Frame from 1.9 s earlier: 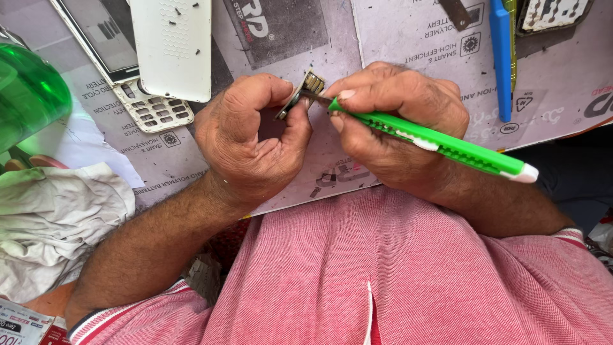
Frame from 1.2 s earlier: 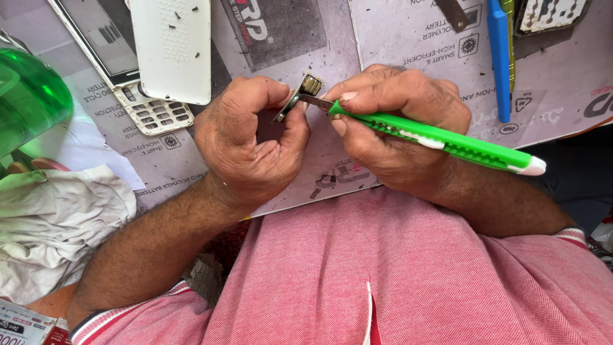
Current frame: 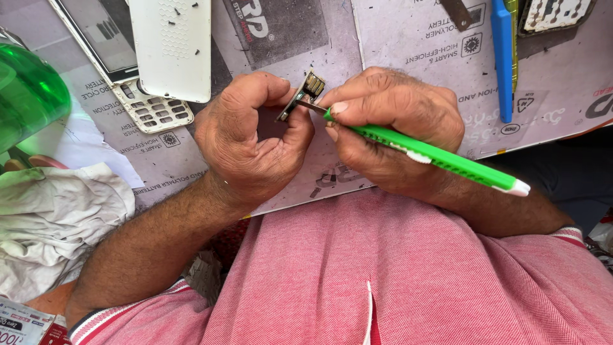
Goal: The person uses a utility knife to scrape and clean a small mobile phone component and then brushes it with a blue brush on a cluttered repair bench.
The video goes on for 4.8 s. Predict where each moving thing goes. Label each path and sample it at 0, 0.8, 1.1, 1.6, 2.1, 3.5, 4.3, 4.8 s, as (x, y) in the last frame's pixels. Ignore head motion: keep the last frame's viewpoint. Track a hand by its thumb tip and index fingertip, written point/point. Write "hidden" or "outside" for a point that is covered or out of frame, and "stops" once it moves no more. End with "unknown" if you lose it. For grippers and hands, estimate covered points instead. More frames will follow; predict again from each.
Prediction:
green utility knife: (417, 149) (421, 149) (413, 153) (423, 142) (423, 146) (413, 147) (410, 179) (392, 85)
rubber phone keypad: (302, 94) (300, 95) (301, 93) (297, 92) (297, 93) (300, 87) (332, 156) (308, 83)
left hand: (305, 97)/(280, 84) (303, 94)/(274, 67) (313, 98)/(269, 68) (301, 93)/(273, 60) (297, 97)/(266, 62) (293, 95)/(259, 73) (332, 162)/(330, 143) (300, 88)/(288, 72)
right hand: (328, 119)/(345, 110) (334, 112)/(348, 105) (326, 125)/(340, 118) (334, 115)/(352, 104) (336, 122)/(351, 109) (327, 121)/(343, 110) (376, 165)/(380, 138) (327, 79)/(347, 45)

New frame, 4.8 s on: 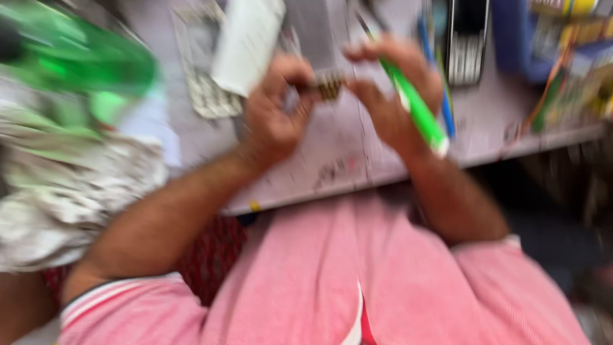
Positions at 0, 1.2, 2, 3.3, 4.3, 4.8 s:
green utility knife: (406, 92) (460, 135) (405, 141) (418, 136) (415, 139) (420, 135)
rubber phone keypad: (326, 86) (325, 56) (321, 53) (326, 59) stops
left hand: (317, 91)/(310, 74) (316, 74)/(313, 45) (317, 81)/(315, 46) (322, 79)/(322, 55) stops
right hand: (346, 83)/(371, 54) (407, 93)/(403, 56) (347, 109)/(353, 92) (351, 104)/(360, 90) (348, 109)/(358, 97) (351, 113)/(359, 91)

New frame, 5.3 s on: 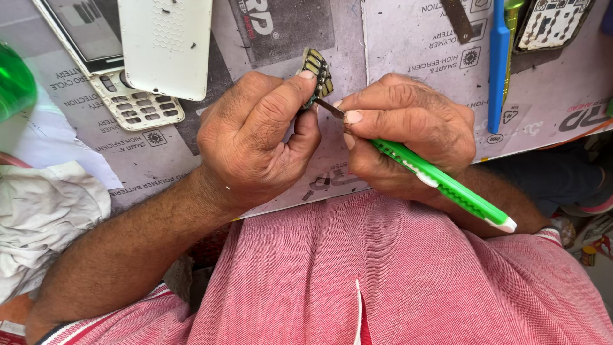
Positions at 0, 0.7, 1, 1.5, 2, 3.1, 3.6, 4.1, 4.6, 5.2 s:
green utility knife: (420, 167) (445, 165) (431, 172) (420, 170) (421, 176) (427, 164) (424, 169) (427, 168) (427, 164) (419, 169)
left hand: (310, 98)/(311, 77) (316, 104)/(316, 88) (316, 99)/(321, 85) (314, 100)/(310, 83) (314, 102)/(306, 84) (316, 102)/(307, 79) (312, 101)/(304, 77) (310, 102)/(302, 79) (314, 98)/(300, 72) (310, 100)/(302, 73)
right hand: (340, 124)/(352, 116) (360, 124)/(379, 109) (350, 130)/(372, 120) (342, 127)/(360, 117) (344, 130)/(359, 121) (343, 123)/(366, 107) (346, 129)/(363, 114) (350, 131)/(362, 107) (349, 120)/(369, 108) (340, 122)/(358, 112)

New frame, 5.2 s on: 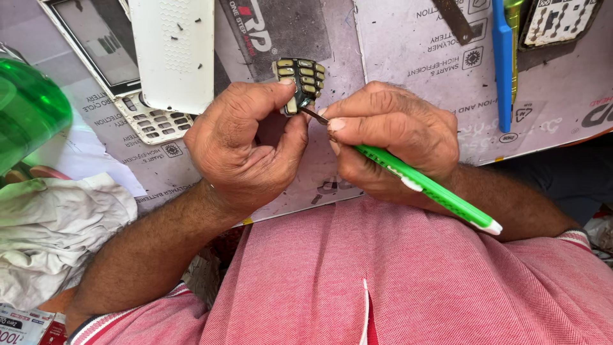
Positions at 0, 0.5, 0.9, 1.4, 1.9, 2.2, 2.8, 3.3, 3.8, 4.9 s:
green utility knife: (404, 172) (406, 171) (406, 167) (431, 149) (431, 126) (433, 130) (403, 183) (396, 171) (398, 171) (404, 165)
rubber phone keypad: (300, 82) (298, 82) (296, 83) (303, 86) (321, 102) (328, 100) (296, 84) stops
left hand: (302, 108)/(286, 85) (300, 107)/(283, 83) (303, 108)/(285, 87) (304, 115)/(276, 96) (320, 134)/(296, 106) (317, 129)/(328, 105) (310, 105)/(298, 81) stops
right hand: (328, 129)/(338, 119) (324, 125)/(336, 114) (332, 126)/(345, 119) (354, 132)/(377, 94) (349, 106)/(376, 89) (356, 112)/(381, 96) (346, 144)/(343, 132) (333, 135)/(340, 123) (332, 133)/(340, 120) (338, 132)/(344, 119)

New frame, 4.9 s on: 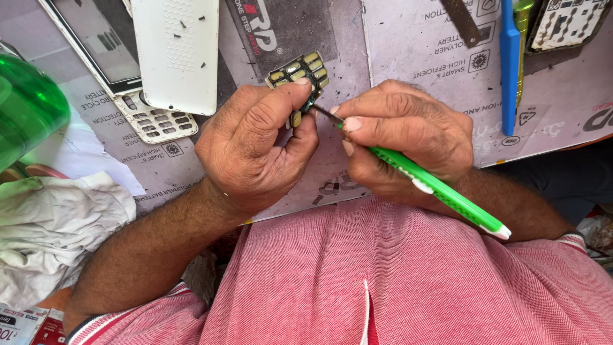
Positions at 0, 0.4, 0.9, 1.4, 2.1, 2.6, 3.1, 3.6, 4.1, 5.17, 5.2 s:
green utility knife: (412, 171) (411, 177) (416, 171) (410, 172) (414, 170) (421, 165) (432, 163) (428, 169) (434, 165) stops
right hand: (344, 136)/(353, 123) (342, 135)/(353, 125) (341, 133)/(349, 123) (340, 134)/(349, 123) (340, 131)/(348, 120) (346, 118)/(360, 111) (345, 121)/(366, 108) (352, 128)/(369, 120) (351, 121)/(371, 109) (360, 122)/(378, 114) (361, 121)/(378, 113)

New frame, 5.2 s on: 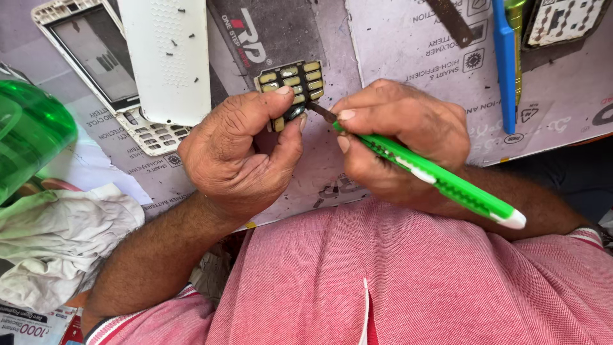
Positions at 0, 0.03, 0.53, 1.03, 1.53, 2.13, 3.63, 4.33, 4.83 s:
green utility knife: (418, 164) (418, 165) (412, 175) (413, 173) (399, 178) (413, 182) (400, 178) (401, 178) (411, 169)
left hand: (299, 118)/(282, 96) (299, 118)/(282, 95) (302, 122)/(283, 96) (301, 117)/(282, 96) (301, 113)/(290, 94) (293, 117)/(284, 84) stops
right hand: (343, 127)/(355, 119) (344, 126)/(355, 117) (335, 133)/(348, 113) (342, 143)/(346, 126) (325, 137)/(328, 128) (336, 145)/(343, 136) (326, 146)/(331, 136) (329, 143)/(333, 133) (329, 129)/(336, 122)

